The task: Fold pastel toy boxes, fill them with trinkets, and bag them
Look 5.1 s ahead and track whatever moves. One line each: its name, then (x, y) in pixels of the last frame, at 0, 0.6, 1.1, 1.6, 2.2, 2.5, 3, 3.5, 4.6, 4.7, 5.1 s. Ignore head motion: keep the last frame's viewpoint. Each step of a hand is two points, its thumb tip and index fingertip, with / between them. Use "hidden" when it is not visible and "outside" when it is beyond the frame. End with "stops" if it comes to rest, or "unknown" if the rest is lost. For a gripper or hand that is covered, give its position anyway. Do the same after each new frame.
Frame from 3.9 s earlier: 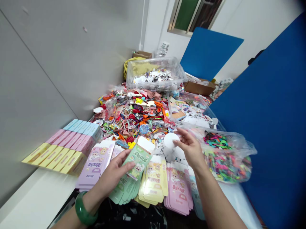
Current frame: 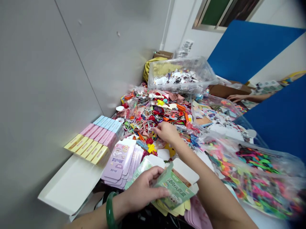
green toy box: (175, 187) (180, 195) (163, 181) (149, 165) (156, 170) (159, 170) (167, 193) (160, 188) (152, 172) (153, 167) (155, 171)
light blue packet: hidden hidden (152, 130) (166, 149) hidden hidden hidden hidden hidden hidden hidden
left hand: (172, 196)/(170, 180) (178, 206)/(174, 187) (163, 187)/(162, 173) (152, 165)/(151, 156) (160, 174)/(160, 161) (165, 177)/(165, 167) (170, 202)/(168, 186) (161, 194)/(161, 181) (155, 176)/(154, 163) (154, 171)/(153, 158) (153, 174)/(153, 161)
right hand: (156, 128)/(158, 130) (152, 135)/(151, 132) (155, 132)/(153, 132) (177, 148)/(173, 148) (173, 165)/(163, 168) (173, 171)/(173, 177) (144, 147)/(143, 149) (149, 142)/(147, 143) (164, 126)/(163, 127) (170, 132)/(169, 133) (168, 165)/(165, 158)

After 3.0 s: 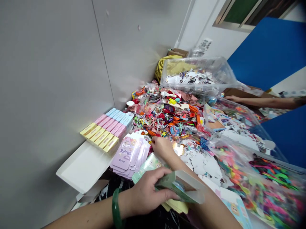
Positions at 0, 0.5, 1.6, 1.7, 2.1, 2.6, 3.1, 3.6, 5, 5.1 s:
green toy box: (180, 188) (171, 182) (164, 165) (165, 161) (166, 164) (164, 165) (159, 170) (159, 170) (76, 148) (76, 148)
green toy box: (147, 167) (147, 167) (147, 167) (147, 167) (147, 167) (147, 167) (147, 167) (147, 167) (154, 174) (154, 173)
left hand: (181, 197)/(177, 183) (170, 189)/(170, 177) (165, 171)/(165, 159) (164, 166)/(163, 154) (163, 169)/(163, 157) (154, 163)/(161, 155) (158, 175)/(159, 166) (154, 173)/(159, 170) (79, 153)/(75, 143) (81, 152)/(73, 143)
right hand: (153, 143)/(152, 145) (158, 139)/(156, 140) (176, 125)/(174, 126) (184, 130)/(181, 132) (181, 162)/(177, 155) (166, 165)/(165, 163) (166, 176)/(164, 170) (167, 177)/(162, 171) (169, 159)/(169, 155) (169, 159)/(171, 154)

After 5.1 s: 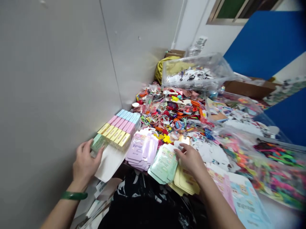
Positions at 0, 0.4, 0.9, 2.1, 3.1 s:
green toy box: (164, 162) (167, 162) (184, 180) (181, 161) (174, 161)
left hand: (101, 147)/(93, 140) (121, 149)/(120, 141) unknown
right hand: (177, 148)/(178, 145) (181, 146)/(181, 146) (196, 142)/(195, 145) (190, 147)/(190, 150) (188, 158)/(189, 145)

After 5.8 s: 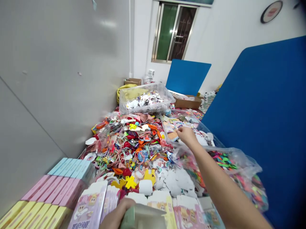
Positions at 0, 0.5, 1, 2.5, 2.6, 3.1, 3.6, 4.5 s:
green toy box: hidden hidden (140, 212) (140, 225) (139, 224) (147, 226) (149, 228) (154, 223)
orange-brown card: (173, 135) (174, 134) (182, 125) (144, 204) (144, 204) (150, 204) (153, 210) (159, 203)
right hand: (176, 132)/(176, 134) (176, 129)/(178, 129) (188, 124)/(188, 127) (167, 168)/(171, 174) (170, 168)/(173, 172) (183, 212)/(186, 223) (207, 157)/(209, 161) (210, 163)/(210, 163)

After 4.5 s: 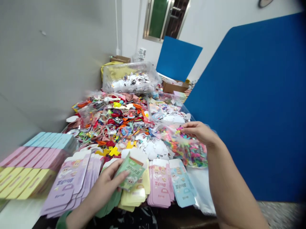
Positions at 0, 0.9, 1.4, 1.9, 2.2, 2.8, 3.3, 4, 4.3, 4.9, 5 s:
green toy box: (130, 172) (124, 172) (128, 185) (117, 178) (112, 176) (113, 173) (116, 171) (120, 182) (114, 173) (127, 187) (126, 185)
orange-brown card: (136, 161) (133, 172) (131, 180) (120, 171) (116, 166) (118, 165) (119, 165) (126, 178) (115, 167) (132, 181) (130, 179)
yellow plastic toy: hidden (110, 152) (110, 152) (115, 143) (122, 139) (112, 156) (117, 154) (115, 176) (111, 171) (122, 184) (120, 182)
left hand: (130, 169)/(130, 160) (122, 171)/(126, 162) (126, 196)/(129, 177) (115, 186)/(118, 172) (112, 177)/(115, 164) (114, 172)/(116, 159) (116, 176)/(118, 165) (115, 193)/(120, 176) (112, 180)/(115, 167) (125, 198)/(125, 187) (123, 196)/(125, 185)
right hand: (180, 130)/(180, 131) (131, 163)/(126, 168) (118, 143)/(119, 147) (118, 145)/(118, 145) (123, 136)/(128, 137) (120, 155)/(118, 153) (126, 156)/(123, 149) (126, 130)/(128, 132) (125, 129)/(126, 131) (118, 143)/(117, 144) (118, 139)/(117, 141)

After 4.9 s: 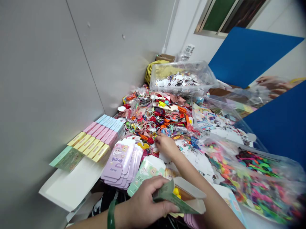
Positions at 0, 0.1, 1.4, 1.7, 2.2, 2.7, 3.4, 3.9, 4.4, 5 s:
green toy box: (180, 198) (178, 195) (160, 165) (161, 166) (165, 164) (157, 166) (161, 175) (163, 175) (160, 172) (157, 168)
orange-brown card: (185, 194) (184, 191) hidden hidden (166, 158) (159, 154) hidden hidden hidden hidden
yellow plastic toy: (176, 193) (174, 190) (165, 161) hidden hidden hidden hidden hidden hidden hidden
small clear trinket packet: hidden hidden (167, 154) (169, 160) (183, 166) (170, 172) (184, 179) (171, 171) (168, 165) hidden
left hand: (179, 209)/(176, 195) (178, 206)/(175, 193) (166, 171)/(165, 159) (166, 171)/(168, 160) (167, 170)/(165, 158) (161, 167)/(158, 156) (163, 180)/(165, 168) (164, 183)/(165, 170) (162, 178)/(162, 164) (161, 174)/(162, 161)
right hand: (159, 142)/(157, 143) (159, 139)/(158, 140) (175, 161)/(168, 157) (175, 168)/(165, 165) (187, 165)/(182, 157) (180, 177)/(174, 175) (200, 185)/(193, 187) (184, 175)/(179, 180) (179, 166)/(174, 168) (168, 175)/(157, 166)

